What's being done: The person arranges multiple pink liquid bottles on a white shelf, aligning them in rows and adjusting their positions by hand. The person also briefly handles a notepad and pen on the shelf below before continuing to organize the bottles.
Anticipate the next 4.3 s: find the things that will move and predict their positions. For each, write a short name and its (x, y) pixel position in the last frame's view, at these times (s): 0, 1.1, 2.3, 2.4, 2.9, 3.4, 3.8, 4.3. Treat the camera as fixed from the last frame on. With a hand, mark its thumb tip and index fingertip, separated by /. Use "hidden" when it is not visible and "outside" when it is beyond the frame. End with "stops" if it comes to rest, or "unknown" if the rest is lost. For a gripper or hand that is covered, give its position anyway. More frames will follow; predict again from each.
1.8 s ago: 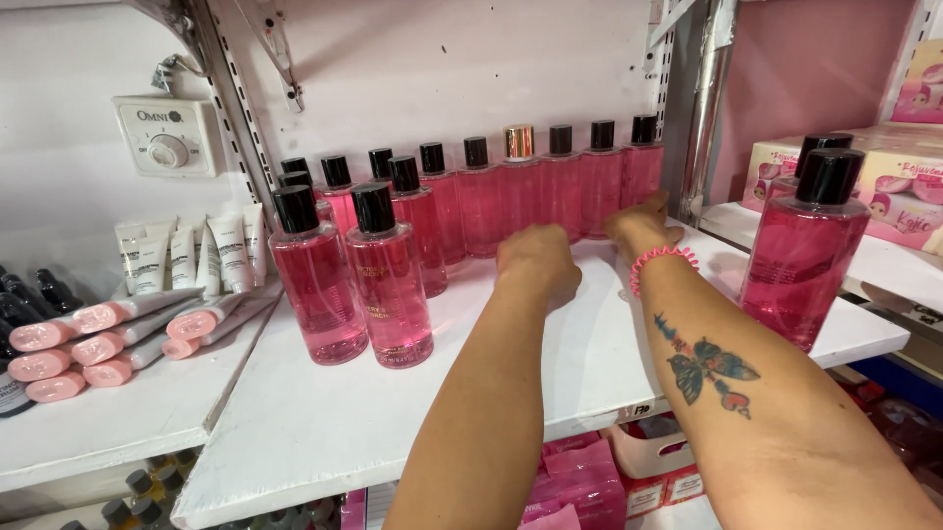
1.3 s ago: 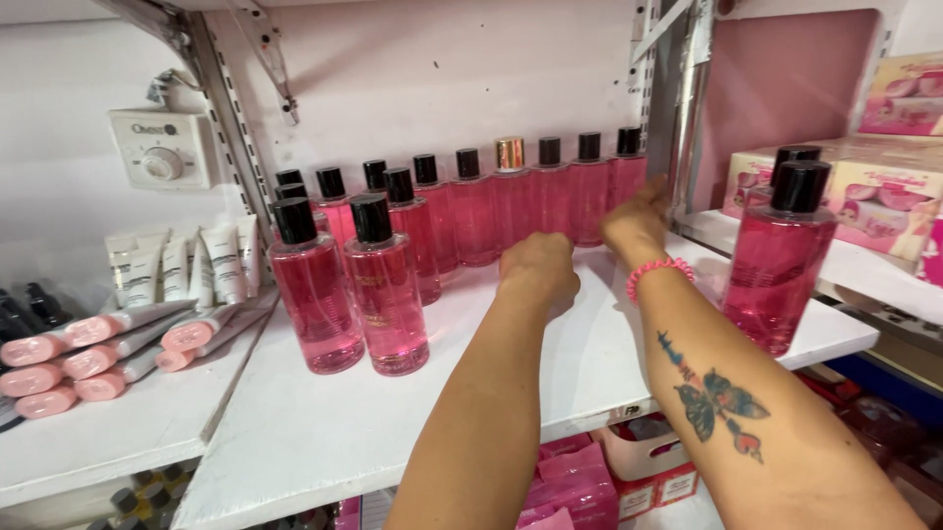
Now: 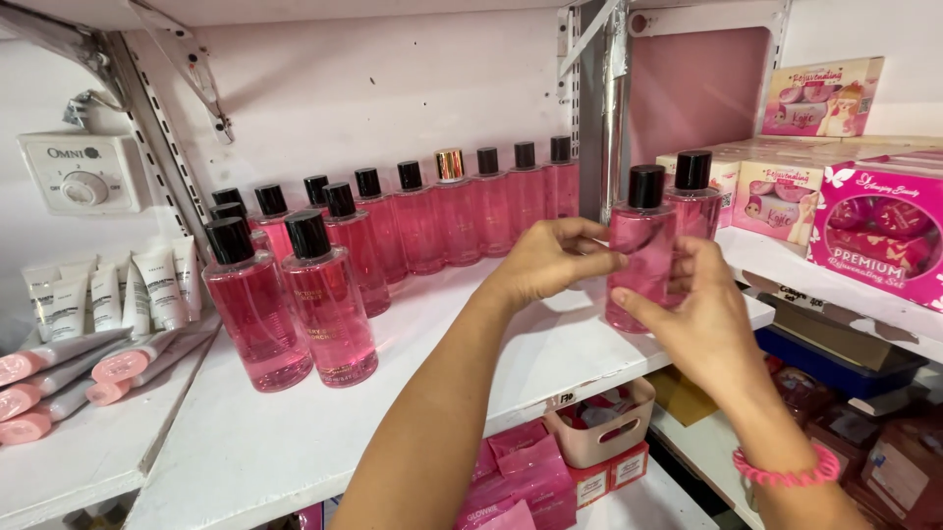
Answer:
pink bottle with black cap: (639, 256) (553, 205) (578, 186) (578, 185) (572, 184) (562, 181) stops
pink bottle with black cap: (691, 218) (691, 218) (691, 218) (691, 218) (691, 218) (691, 218) (691, 218) (581, 211)
left hand: (621, 264)/(611, 239) (535, 244)/(514, 222) (535, 267)/(519, 231) (536, 268)/(522, 231) (540, 261)/(529, 222) (548, 248)/(553, 198) (551, 248)/(545, 199) (564, 268)/(554, 224)
right hand: (619, 295)/(671, 239) (543, 250)/(583, 207) (567, 230)/(606, 201) (566, 230)/(605, 202) (562, 238)/(606, 185) (551, 221)/(553, 183) (637, 246)/(716, 172) (578, 263)/(631, 171)

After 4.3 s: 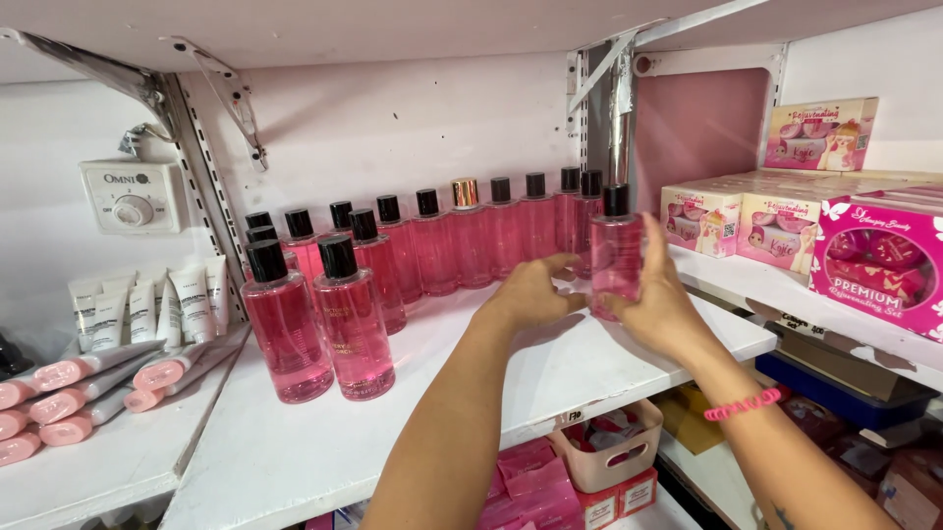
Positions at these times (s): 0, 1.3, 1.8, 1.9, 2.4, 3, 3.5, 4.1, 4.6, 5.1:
pink bottle with black cap: (616, 256) (553, 238) (550, 238) (551, 237) (551, 234) (555, 229) (539, 228) stops
pink bottle with black cap: (352, 324) (352, 324) (352, 324) (352, 324) (352, 324) (352, 324) (352, 324) (362, 285) (484, 259) (490, 244)
left hand: (588, 304)/(577, 259) (552, 291)/(527, 257) (535, 300)/(531, 259) (533, 298)/(533, 260) (539, 300)/(530, 263) (536, 301)/(533, 269) (457, 252)/(458, 217) (320, 250)/(297, 233) (364, 250)/(351, 233) (443, 306)/(438, 285)
right hand: (602, 299)/(655, 210) (551, 292)/(563, 281) (555, 293)/(548, 259) (555, 292)/(543, 257) (554, 293)/(542, 254) (555, 284)/(565, 269) (465, 326)/(482, 283) (373, 348)/(377, 310) (479, 309)/(487, 270) (491, 293)/(518, 280)

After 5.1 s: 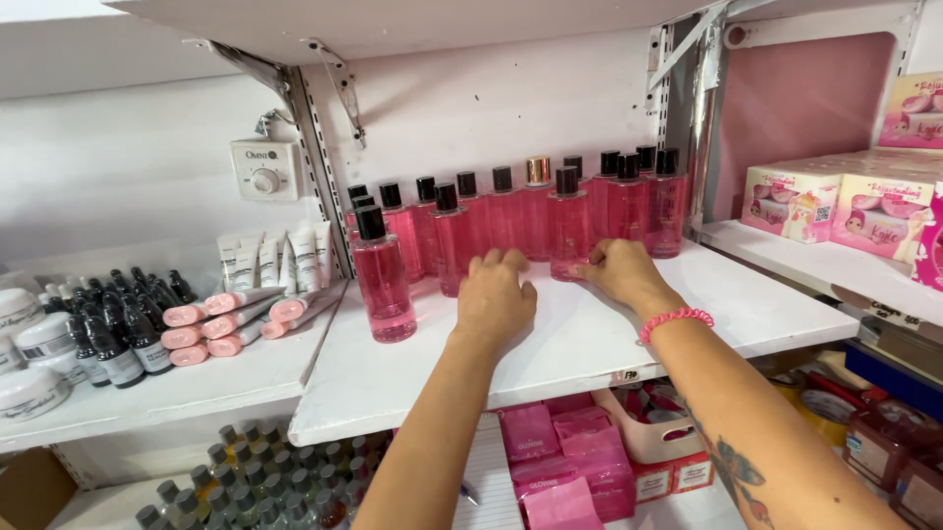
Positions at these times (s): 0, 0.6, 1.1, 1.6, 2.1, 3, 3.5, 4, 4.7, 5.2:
pink bottle with black cap: (452, 243) (452, 243) (452, 243) (452, 243) (452, 243) (521, 244) (530, 239) (542, 237) (544, 238) (530, 234)
left hand: (523, 284)/(520, 265) (577, 251)/(551, 248) (584, 243)/(557, 240) (587, 253)/(561, 241) (469, 228)/(412, 201) (541, 256)/(500, 226) (546, 263)/(503, 233) (539, 275)/(522, 242) (545, 274)/(518, 241) (529, 231)/(509, 192)
right hand: (567, 275)/(594, 264) (575, 273)/(587, 263) (605, 263)/(618, 236) (610, 267)/(621, 238) (567, 275)/(560, 254) (574, 281)/(568, 257) (584, 288)/(580, 257) (595, 287)/(586, 254) (596, 289)/(586, 257) (565, 286)/(563, 259)

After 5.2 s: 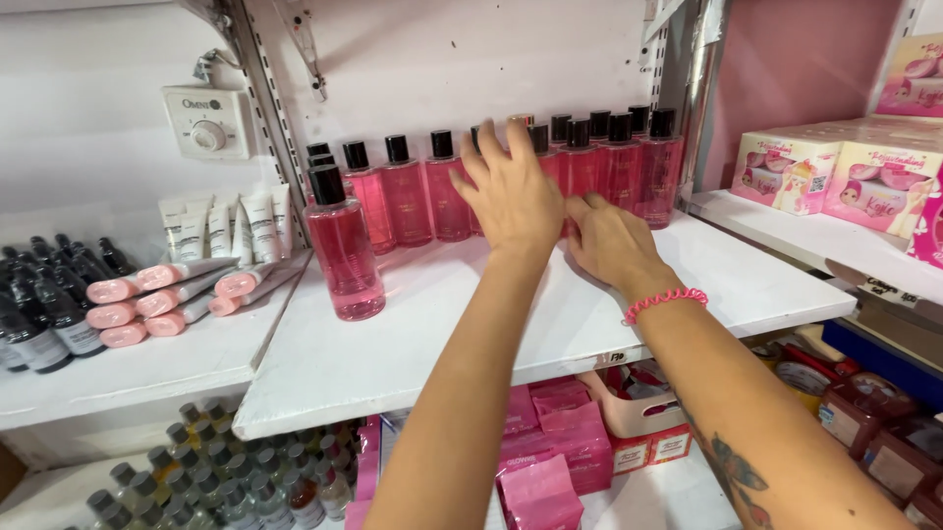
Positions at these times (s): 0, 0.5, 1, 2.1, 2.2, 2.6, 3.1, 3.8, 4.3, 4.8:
pink bottle with black cap: (343, 249) (343, 249) (370, 210) (503, 191) (503, 190) (488, 190) (495, 184) stops
pink bottle with black cap: (337, 190) (337, 190) (337, 190) (337, 190) (337, 190) (337, 190) (337, 190) (331, 207) (420, 210) (443, 204)
left hand: (533, 174)/(511, 124) (380, 230)/(273, 179) (402, 248)/(323, 183) (438, 274)/(411, 234) (438, 275)/(412, 234) (442, 278)/(419, 232) (485, 235)/(481, 210) (369, 243)/(277, 214) (439, 230)/(387, 196) (450, 232)/(412, 189)
right hand: (570, 241)/(568, 210) (468, 242)/(458, 211) (394, 286)/(397, 219) (491, 246)/(547, 199) (492, 246)/(522, 231) (456, 259)/(475, 253) (488, 257)/(491, 233) (471, 253)/(483, 238) (470, 248)/(476, 229) (477, 244)/(485, 226)

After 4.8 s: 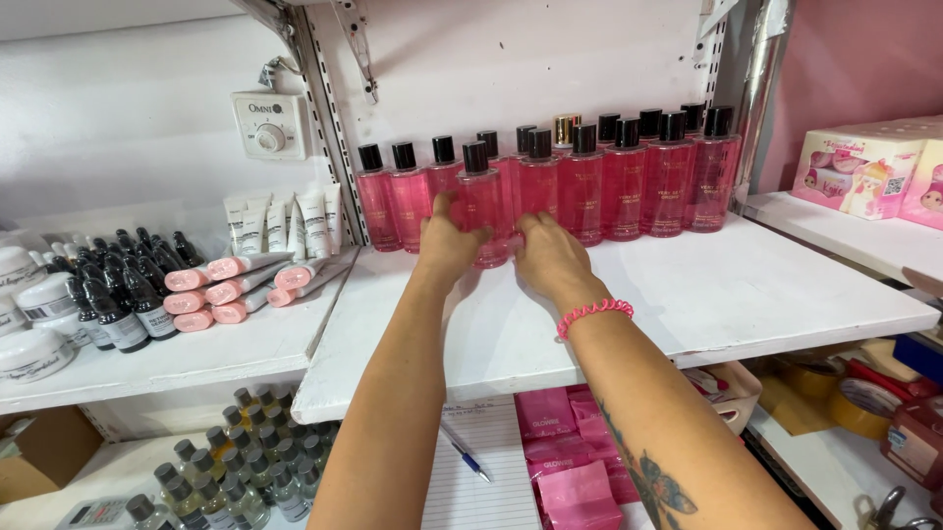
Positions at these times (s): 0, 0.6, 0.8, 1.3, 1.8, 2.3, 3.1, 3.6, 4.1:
pink bottle with black cap: (482, 208) (493, 199) (495, 198) stops
left hand: (488, 235)/(452, 193) (494, 237)/(468, 195) (498, 241)/(465, 194) (500, 237)/(471, 211) (484, 229)/(461, 203) (393, 224)/(354, 204) (425, 219)/(372, 199) (414, 220)/(381, 202) (492, 206)/(421, 161)
right hand: (515, 247)/(522, 230) (550, 249)/(549, 213) (550, 248)/(549, 213) (538, 249)/(546, 212) (533, 249)/(529, 210) (520, 242)/(523, 228) (501, 254)/(500, 241) (502, 256)/(505, 240) (565, 229)/(592, 192)

